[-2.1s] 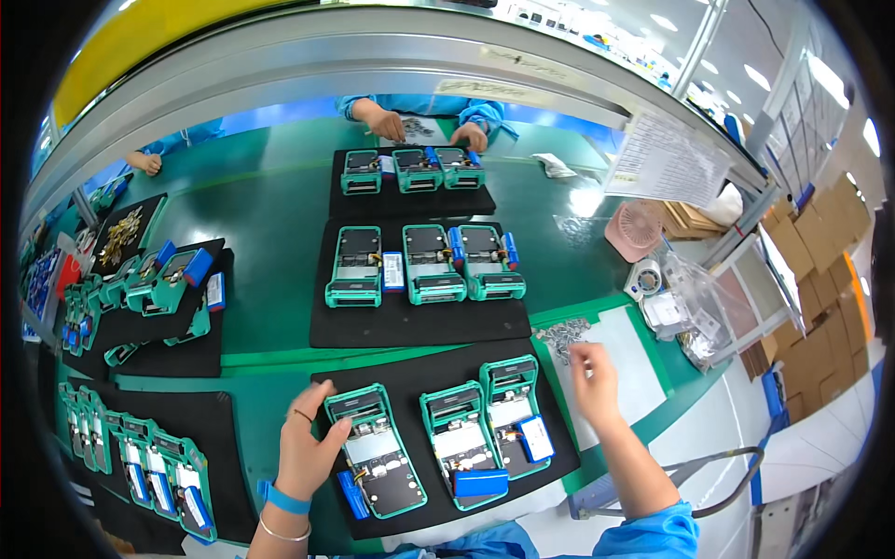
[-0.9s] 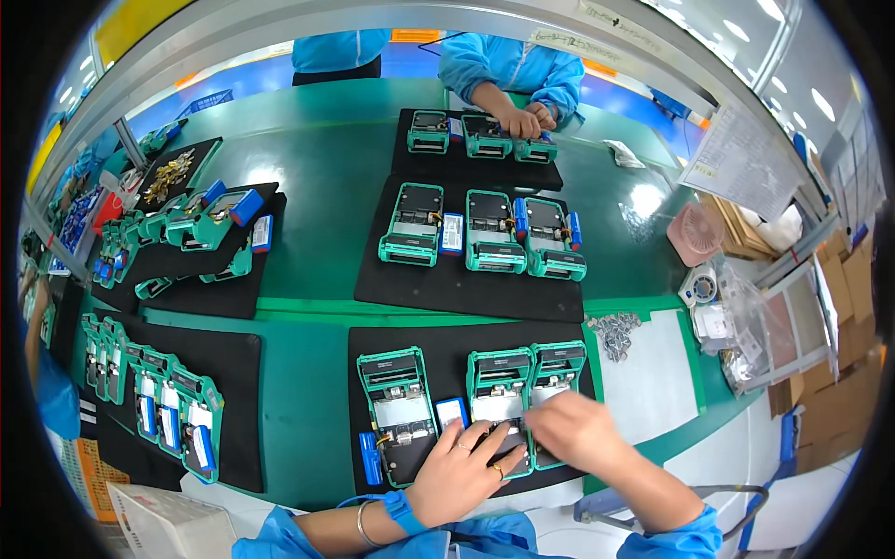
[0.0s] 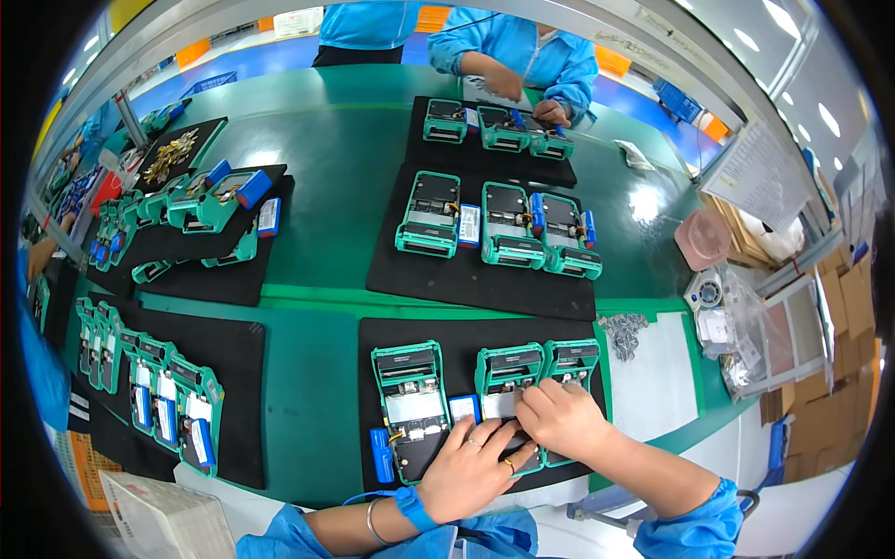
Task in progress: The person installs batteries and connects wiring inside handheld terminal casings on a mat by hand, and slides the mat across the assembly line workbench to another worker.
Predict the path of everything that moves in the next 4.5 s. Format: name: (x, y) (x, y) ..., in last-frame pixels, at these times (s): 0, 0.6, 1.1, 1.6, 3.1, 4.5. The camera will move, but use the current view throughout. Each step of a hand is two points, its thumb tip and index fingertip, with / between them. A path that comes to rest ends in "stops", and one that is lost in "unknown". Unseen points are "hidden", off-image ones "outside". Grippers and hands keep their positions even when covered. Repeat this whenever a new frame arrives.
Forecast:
blue battery pack: (574, 427) (574, 427) (574, 427) (579, 428) (466, 173) (466, 173)
left hand: (513, 480)/(534, 449) (510, 481)/(532, 448) (490, 485)/(509, 454) (576, 467)/(599, 429) (547, 482)/(555, 448) (422, 358)/(422, 327)
right hand: (534, 418)/(536, 413) (532, 416)/(533, 406) (616, 380)/(619, 376) (629, 360)/(629, 352) (581, 412)/(580, 401) (516, 521)/(495, 506)

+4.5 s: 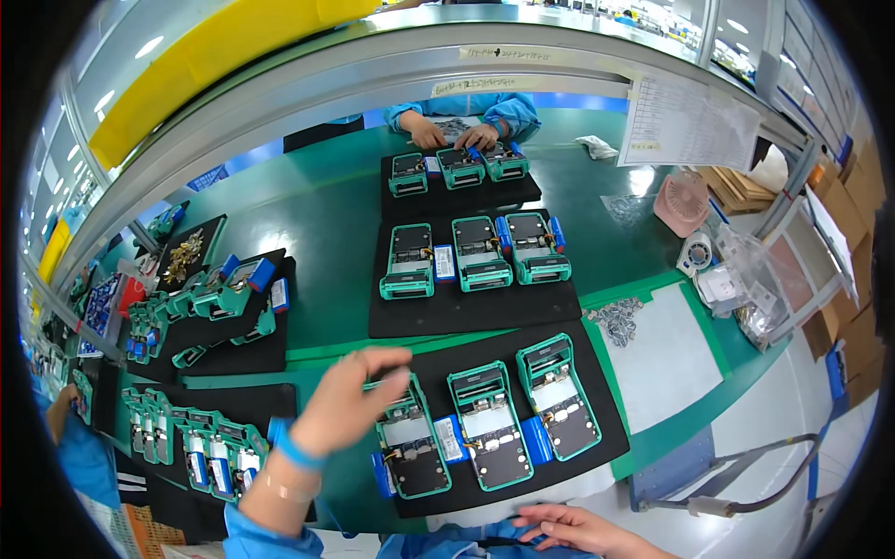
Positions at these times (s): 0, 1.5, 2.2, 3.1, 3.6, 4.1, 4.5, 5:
black mat carrying three green casings: (492, 426) (473, 321) (464, 268) stops
black mat carrying three green casings: (231, 447) (231, 447) (231, 447) (231, 447) (258, 453) (266, 456) (357, 449) (480, 423)
left hand: (414, 384)/(413, 360) (405, 354)/(394, 348) (531, 327)/(522, 321) (185, 435)/(183, 434) (199, 438)/(195, 447) (205, 444)/(197, 451) (271, 447)/(260, 444) (382, 464)/(366, 438)
right hand: (544, 520)/(526, 509) (564, 276)/(568, 297) (456, 199)/(460, 199) (441, 498)/(430, 493) (424, 491)/(416, 489) (404, 492)/(394, 483) (461, 479)/(454, 468) (627, 364)/(622, 362)

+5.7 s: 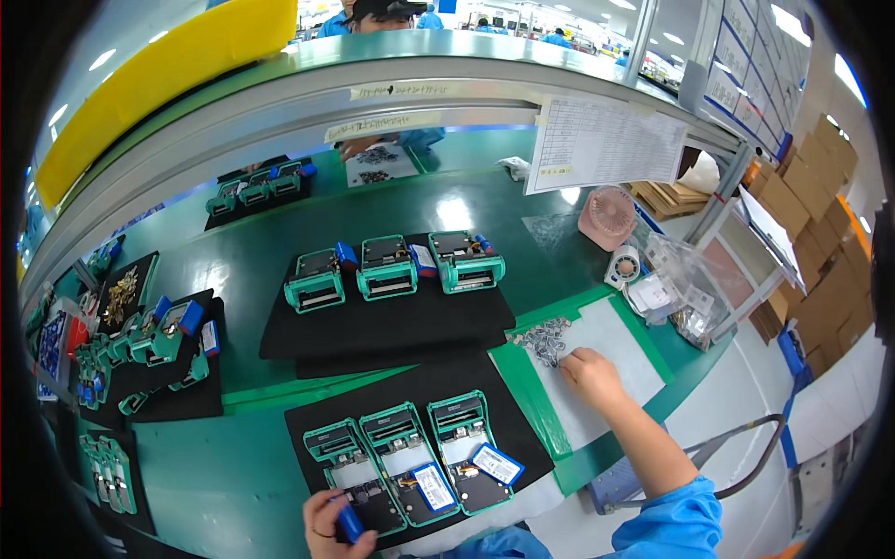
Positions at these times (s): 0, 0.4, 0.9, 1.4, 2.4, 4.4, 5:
blue battery pack: (350, 524) (313, 507) stops
blue battery pack: (432, 486) (432, 486) hidden hidden hidden (414, 478) (389, 471)
left hand: (366, 529)/(342, 496) (316, 461)/(308, 437) (337, 454)/(328, 441) (343, 452)/(332, 443) (337, 454)/(327, 440) (437, 505)/(425, 469) (442, 509)/(429, 469)
right hand: (566, 371)/(568, 368) (580, 361)/(580, 361) (416, 489)/(396, 480) (395, 481)/(380, 472) (385, 476)/(374, 470) (565, 392)/(561, 385) (572, 390)/(575, 389)

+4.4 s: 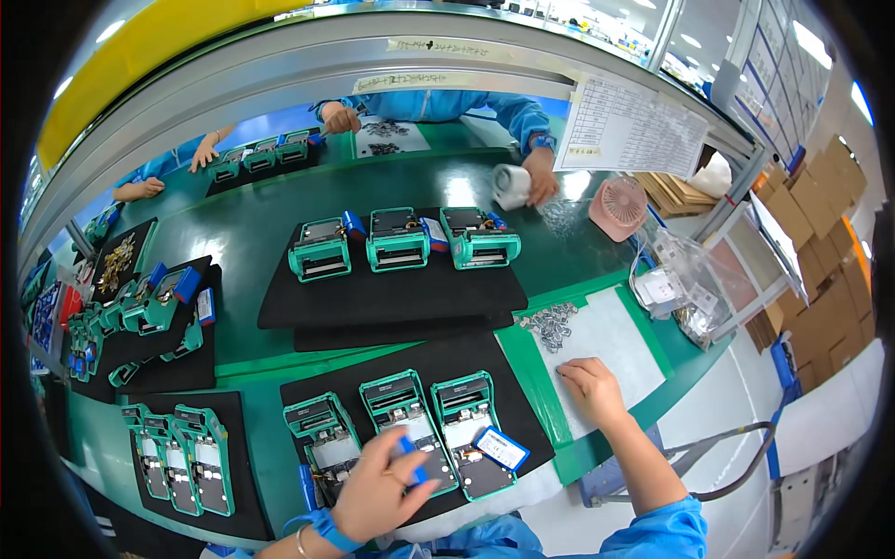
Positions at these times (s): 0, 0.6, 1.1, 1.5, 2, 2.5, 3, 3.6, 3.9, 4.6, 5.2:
blue battery pack: (413, 461) (385, 453) (375, 468) stops
blue battery pack: (501, 449) (501, 449) (501, 449) (501, 449) (501, 449) (501, 449) (501, 449) (501, 449) (501, 449) (469, 457) hidden
right hand: (567, 379)/(563, 372) (573, 378)/(576, 377) (469, 435)/(455, 428) (449, 437)/(439, 427) (449, 439)/(441, 431) (448, 437)/(437, 425) (447, 422)/(448, 419) (570, 379)/(566, 370) (570, 384)/(569, 380) (575, 387)/(576, 386) (510, 413)/(503, 403)

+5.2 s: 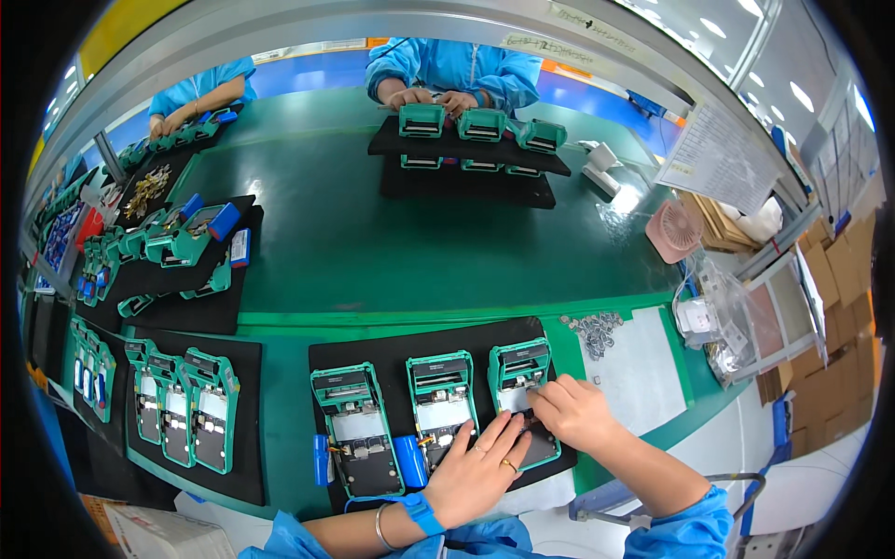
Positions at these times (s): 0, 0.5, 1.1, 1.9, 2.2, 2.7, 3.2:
black mat carrying three green casings: (441, 412) (441, 412) (441, 412) (427, 404) (371, 365) (355, 333) (463, 263)
left hand: (518, 474)/(525, 436) (517, 472)/(526, 436) (383, 388)/(389, 363) (345, 343)/(344, 336) (297, 361)/(296, 360) (282, 377)/(288, 379) (485, 326)/(498, 332)
right hand: (544, 413)/(540, 402) (546, 397)/(548, 393) (519, 501)/(518, 505) (520, 505)/(503, 482) (492, 391)/(480, 372) (542, 355)/(531, 356) (556, 350)/(547, 354)

